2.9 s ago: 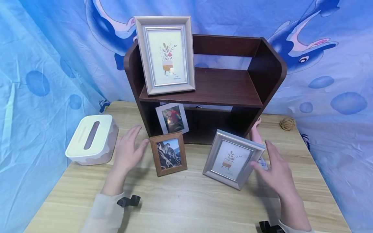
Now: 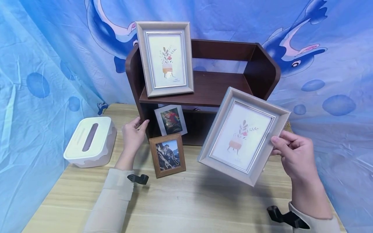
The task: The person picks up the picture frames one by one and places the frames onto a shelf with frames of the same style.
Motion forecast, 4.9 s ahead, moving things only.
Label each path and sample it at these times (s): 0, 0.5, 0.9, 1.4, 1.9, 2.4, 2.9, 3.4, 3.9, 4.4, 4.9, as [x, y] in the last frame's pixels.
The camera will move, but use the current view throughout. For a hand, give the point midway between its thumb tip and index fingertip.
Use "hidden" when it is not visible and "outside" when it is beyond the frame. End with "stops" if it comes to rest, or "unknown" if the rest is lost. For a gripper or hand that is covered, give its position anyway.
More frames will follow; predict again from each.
large silver frame with plant print: [243, 136] [249, 109] [249, 84] [244, 65] [243, 56] [242, 60] [237, 63] stops
right hand: [271, 135] [280, 106] [281, 77] [272, 57] [259, 48] [256, 53] [257, 57] [244, 84] [249, 81] [249, 80] [253, 85]

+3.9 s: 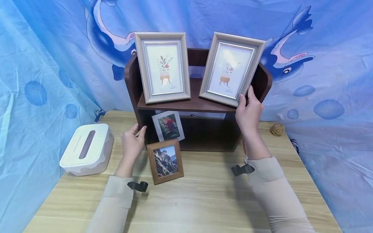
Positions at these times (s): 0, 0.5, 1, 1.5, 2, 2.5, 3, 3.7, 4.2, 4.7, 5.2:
left hand: [139, 124] [140, 124] [140, 124] [140, 125] [140, 124] [140, 124] [140, 124] [133, 133] [139, 141] [142, 148] [147, 157]
right hand: [243, 87] [243, 86] [247, 91] [245, 102] [253, 113] [257, 122] [251, 124] [242, 123] [239, 127] stops

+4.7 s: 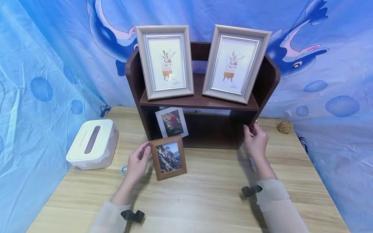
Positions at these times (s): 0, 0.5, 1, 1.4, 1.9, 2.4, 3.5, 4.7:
small brown wooden frame with mountain photo: [169, 158] [169, 158] [169, 158] [169, 158] [170, 157] [178, 156] [202, 143] [216, 128]
left hand: [145, 145] [150, 154] [153, 160] [152, 160] [153, 159] [161, 156] [186, 140] [201, 124]

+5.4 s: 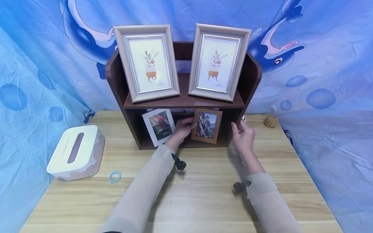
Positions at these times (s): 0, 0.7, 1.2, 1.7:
left hand: [193, 121] [190, 126] [190, 128] [188, 131]

